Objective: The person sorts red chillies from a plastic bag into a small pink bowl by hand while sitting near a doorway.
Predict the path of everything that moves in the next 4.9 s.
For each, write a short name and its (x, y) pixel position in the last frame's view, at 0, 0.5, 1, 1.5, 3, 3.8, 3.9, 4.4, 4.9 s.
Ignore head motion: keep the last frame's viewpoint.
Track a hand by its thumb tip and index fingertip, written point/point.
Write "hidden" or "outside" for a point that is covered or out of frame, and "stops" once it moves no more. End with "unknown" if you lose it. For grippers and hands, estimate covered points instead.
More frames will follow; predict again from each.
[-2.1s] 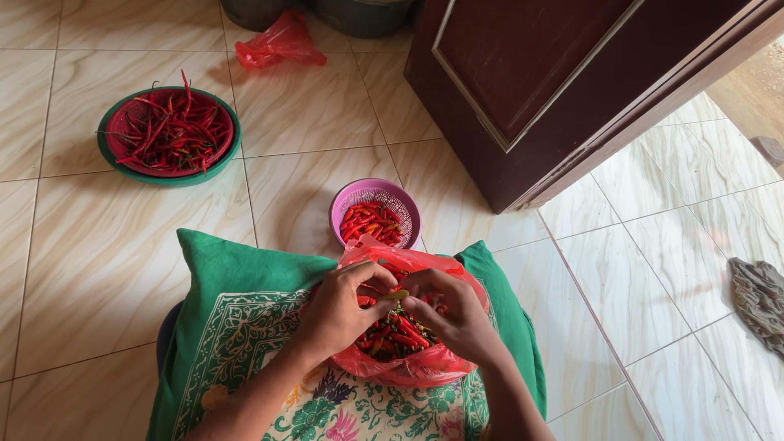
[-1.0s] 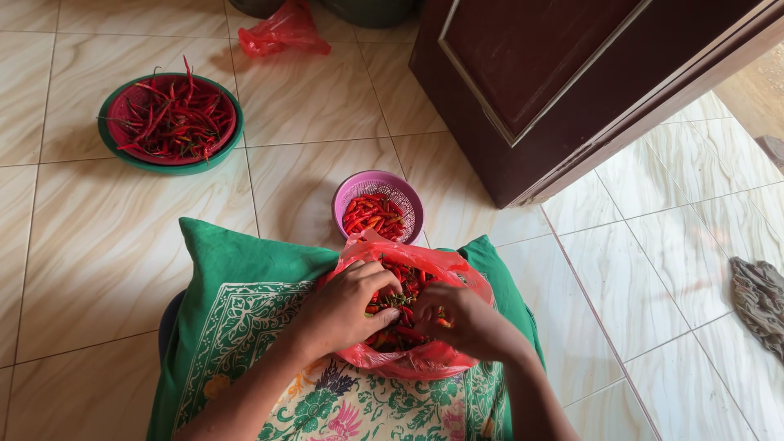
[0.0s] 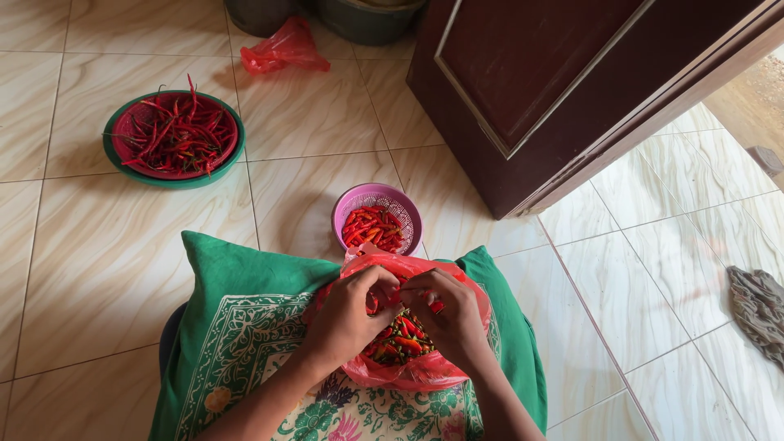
left hand: (401, 306)/(397, 286) (395, 312)/(399, 295) (404, 318)/(404, 310) (405, 304)/(388, 279) (406, 311)/(397, 300) (409, 308)/(393, 298) (411, 316)/(401, 304) (408, 318)/(403, 307) (408, 307)/(405, 285)
right hand: (407, 296)/(405, 287) (417, 295)/(414, 302) (442, 298)/(440, 306) (409, 289)/(409, 284) (416, 312)/(414, 302) (409, 300)/(404, 298) (413, 298)/(409, 298) (421, 300)/(417, 308) (414, 290)/(411, 288)

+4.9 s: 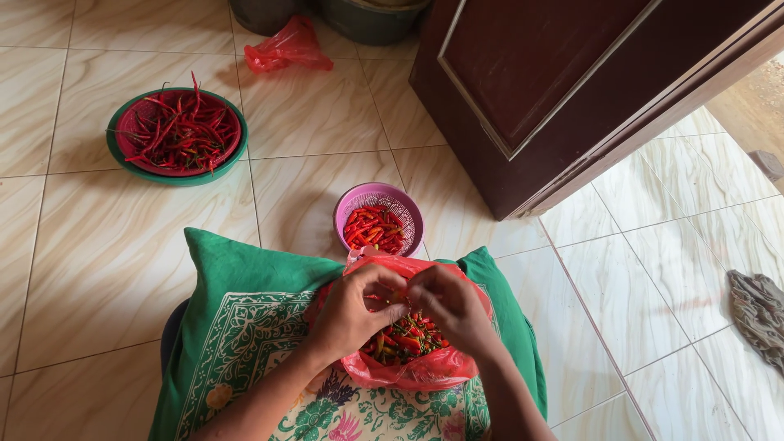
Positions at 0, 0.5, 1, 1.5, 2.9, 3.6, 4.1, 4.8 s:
left hand: (408, 308)/(405, 287) (385, 351)/(385, 335) (387, 320)/(380, 313) (395, 317)/(398, 300) (401, 314)/(395, 293) (373, 336)/(382, 316) (399, 334)/(397, 313) (402, 301)/(403, 295)
right hand: (414, 292)/(411, 290) (423, 320)/(414, 298) (414, 353)/(405, 321) (446, 337)/(436, 315) (407, 312)/(402, 309) (411, 349)/(402, 321) (423, 320)/(418, 312) (404, 312)/(407, 301)

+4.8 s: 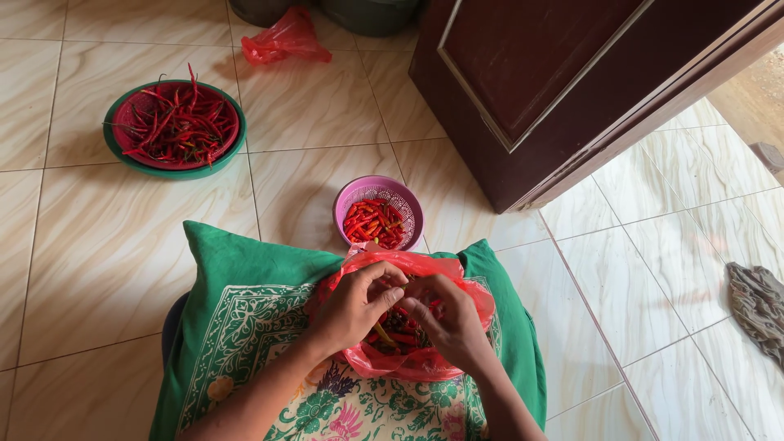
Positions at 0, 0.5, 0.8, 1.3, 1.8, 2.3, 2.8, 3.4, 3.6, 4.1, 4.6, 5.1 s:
small green chilli: hidden hidden hidden hidden hidden (393, 303) (397, 297) (402, 289) (403, 286) (407, 286) (411, 286) hidden
left hand: (404, 292)/(405, 286) (404, 307)/(400, 301) (400, 299)/(399, 290) (398, 304)/(386, 276) (382, 321)/(380, 314) (388, 312)/(389, 287) (400, 307)/(391, 278) (409, 307)/(404, 284) (404, 297)/(399, 272) (400, 286)/(402, 270) (406, 286)/(400, 277) (391, 329)/(398, 294)
right hand: (407, 303)/(409, 293) (420, 296)/(416, 302) (422, 318)/(412, 301) (425, 253)/(422, 253) (401, 324)/(396, 302) (401, 311)/(403, 294) (408, 300)/(403, 289) (412, 287)/(410, 289) (419, 279)/(415, 281) (416, 282)/(415, 275) (413, 300)/(414, 288) (434, 284)/(428, 274)

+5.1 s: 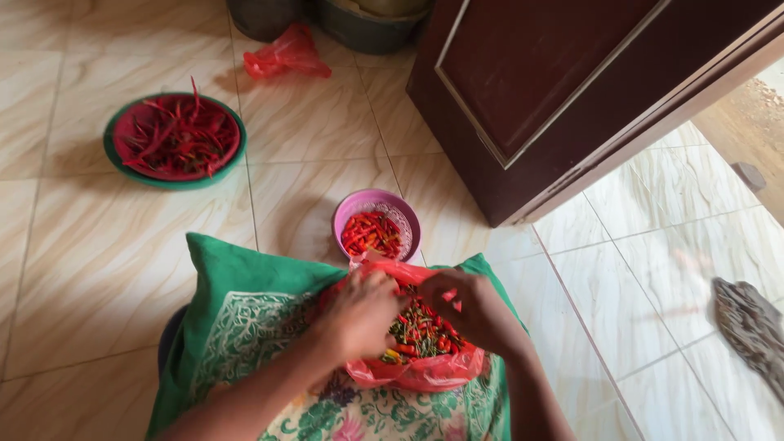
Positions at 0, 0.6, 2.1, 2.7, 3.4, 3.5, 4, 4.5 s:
left hand: (388, 344)/(395, 308) (396, 333)/(403, 262) (398, 332)/(395, 317) (402, 333)/(389, 300) (403, 333)/(402, 310) (406, 347)/(411, 322) (432, 317)/(429, 301) (415, 286)/(414, 280)
right hand: (432, 298)/(425, 288) (425, 319)/(419, 281) (422, 330)/(437, 296) (424, 300)/(424, 285) (432, 317)/(418, 302) (434, 326)/(422, 310) (433, 322)/(433, 307) (440, 291)/(439, 290)

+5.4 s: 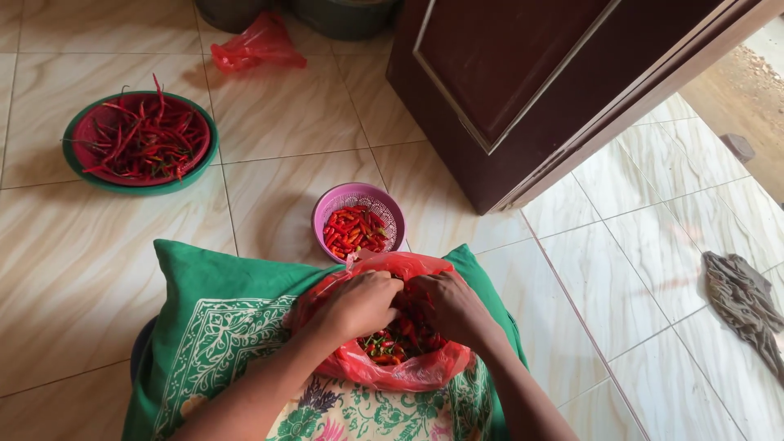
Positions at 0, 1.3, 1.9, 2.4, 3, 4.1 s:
red plastic bag of chillies: (385, 322) (385, 322) (385, 322) (385, 322) (401, 336) (395, 341)
small yellow chilli: hidden (404, 293) (408, 301) (382, 231) (341, 217) (341, 217)
left hand: (395, 310)/(396, 293) (407, 298)/(407, 289) (413, 311)/(403, 297) (395, 327)/(401, 287) (408, 329)/(406, 283) (393, 296)/(399, 277)
right hand: (424, 305)/(412, 288) (425, 303)/(421, 298) (418, 315)/(415, 298) (414, 252)/(418, 234) (432, 329)/(430, 309) (434, 344)/(426, 324)

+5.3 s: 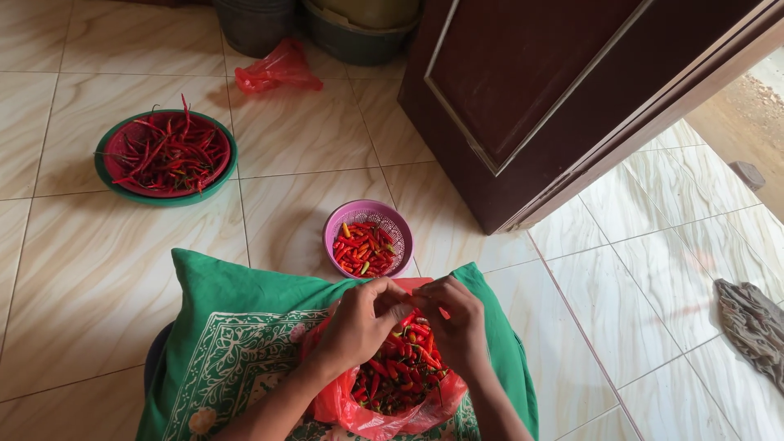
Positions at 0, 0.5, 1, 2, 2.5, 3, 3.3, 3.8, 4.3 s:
small orange-red chilli: (409, 295) (393, 305) (395, 245) hidden hidden hidden hidden hidden hidden
left hand: (413, 307)/(407, 303) (404, 314)/(399, 304) (399, 347)/(393, 318) (412, 329)/(400, 297) (409, 310)/(409, 311) (405, 317)/(398, 304) (398, 310)/(383, 274) (376, 328)/(387, 314) (381, 331)/(379, 316)
right hand: (421, 302)/(420, 297) (416, 354)/(411, 328) (410, 261)/(412, 243) (418, 307)/(410, 299) (419, 304)/(415, 297) (416, 321)/(416, 311) (416, 270)/(417, 267) (416, 334)/(406, 316) (409, 330)/(405, 314)

